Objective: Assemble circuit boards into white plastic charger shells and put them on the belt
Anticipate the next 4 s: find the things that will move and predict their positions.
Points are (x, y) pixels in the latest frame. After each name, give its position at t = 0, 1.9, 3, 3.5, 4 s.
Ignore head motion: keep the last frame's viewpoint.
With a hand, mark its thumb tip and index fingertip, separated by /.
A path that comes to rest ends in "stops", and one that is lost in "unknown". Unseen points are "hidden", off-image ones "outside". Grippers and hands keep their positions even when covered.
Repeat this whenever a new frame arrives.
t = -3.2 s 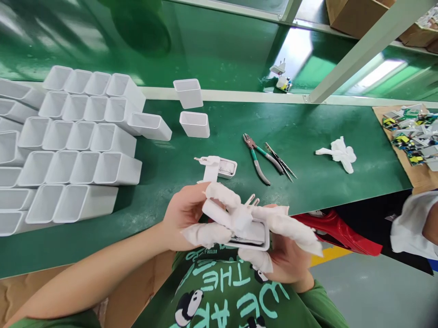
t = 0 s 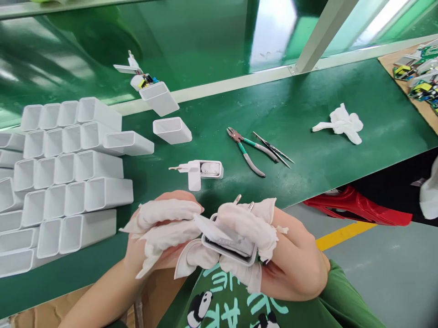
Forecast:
white plastic charger with plug cap: (229, 242) (227, 233) (245, 226) (251, 225) (232, 232)
left hand: (168, 231)/(195, 214) (212, 256)/(204, 232) (198, 224)/(201, 216) unknown
right hand: (224, 255)/(218, 219) (225, 261)/(217, 205) (243, 242)/(267, 175) (242, 249)/(268, 188) (229, 256)/(236, 196)

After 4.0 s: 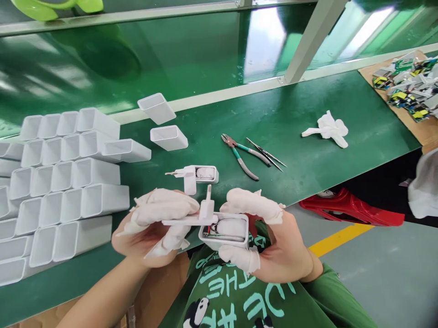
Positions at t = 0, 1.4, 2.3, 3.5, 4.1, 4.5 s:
white plastic charger with plug cap: (224, 231) (207, 250) (201, 248) (207, 244) (197, 250) (222, 250)
right hand: (221, 254)/(225, 195) (223, 269)/(224, 225) (226, 260)/(230, 207) (232, 249)/(230, 198) unknown

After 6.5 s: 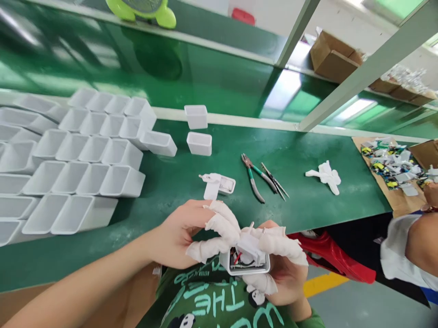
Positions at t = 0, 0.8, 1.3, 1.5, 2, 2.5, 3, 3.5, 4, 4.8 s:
white plastic charger with plug cap: (247, 259) (266, 95) (257, 106) (257, 106) (257, 106) (257, 106) (191, 87) (191, 22) hidden (232, 77)
left hand: (232, 242)/(235, 252) (208, 200)/(220, 201) (209, 196)/(222, 187) (210, 190)/(220, 181) (207, 181)/(214, 169) (199, 187)/(211, 172) (199, 193)/(212, 170) (204, 188)/(220, 172) unknown
right hand: (241, 284)/(253, 246) (256, 100)/(257, 97) outside outside outside (236, 158)/(236, 162) (191, 79)/(197, 78) (214, 33)/(207, 46) outside (243, 96)/(248, 87)

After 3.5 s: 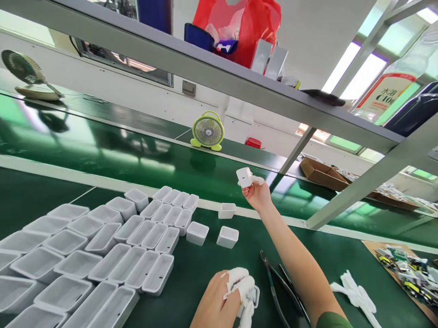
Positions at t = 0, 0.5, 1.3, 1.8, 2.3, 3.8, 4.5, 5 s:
white plastic charger with plug cap: (244, 178) (269, 189) (260, 198) (208, 191) stops
white plastic charger with plug cap: (253, 296) (253, 296) (253, 296) (253, 296) (253, 296) (253, 296) (250, 291) (264, 305)
right hand: (249, 172)/(243, 176) (266, 189)/(260, 178) (258, 196)/(261, 190) (255, 197)/(257, 190) (247, 204)/(247, 195) (281, 265)/(279, 241) (259, 305)/(256, 273) unknown

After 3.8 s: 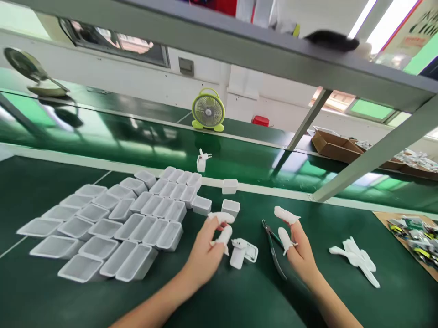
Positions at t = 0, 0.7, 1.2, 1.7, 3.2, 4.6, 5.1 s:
white plastic charger with plug cap: (248, 252) (252, 250) (264, 260) (263, 265) (262, 266) (264, 265) (261, 290)
left hand: (223, 237)/(232, 222) (231, 247)/(236, 232) (248, 279)/(257, 249) (234, 268)/(255, 246) (238, 275)/(251, 250) unknown
right hand: (280, 232)/(277, 211) (259, 263)/(254, 238) unknown

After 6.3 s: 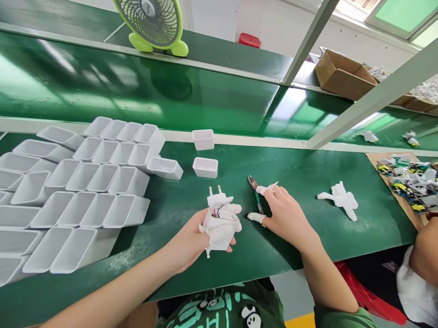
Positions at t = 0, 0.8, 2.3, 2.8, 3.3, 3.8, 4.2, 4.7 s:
white plastic charger with plug cap: (220, 230) (208, 218) (209, 216) (211, 215) (213, 216) (210, 222) (204, 263) (203, 322)
green-handled pliers: (259, 194) (257, 210) (245, 226) (246, 225) (245, 227) (245, 233) (240, 266) (245, 317)
left hand: (235, 228)/(237, 213) (209, 211)/(218, 197) (210, 208)/(217, 201) (211, 209)/(220, 200) (216, 212)/(219, 203) (208, 224)/(211, 218) (185, 257)/(206, 253) (179, 310)/(206, 288)
right hand: (258, 210)/(260, 196) (268, 227)/(247, 207) (254, 242)/(259, 238) (249, 240)/(249, 234) (251, 239)/(249, 234) (246, 245)/(257, 242) (259, 279)/(250, 270) outside/(258, 305)

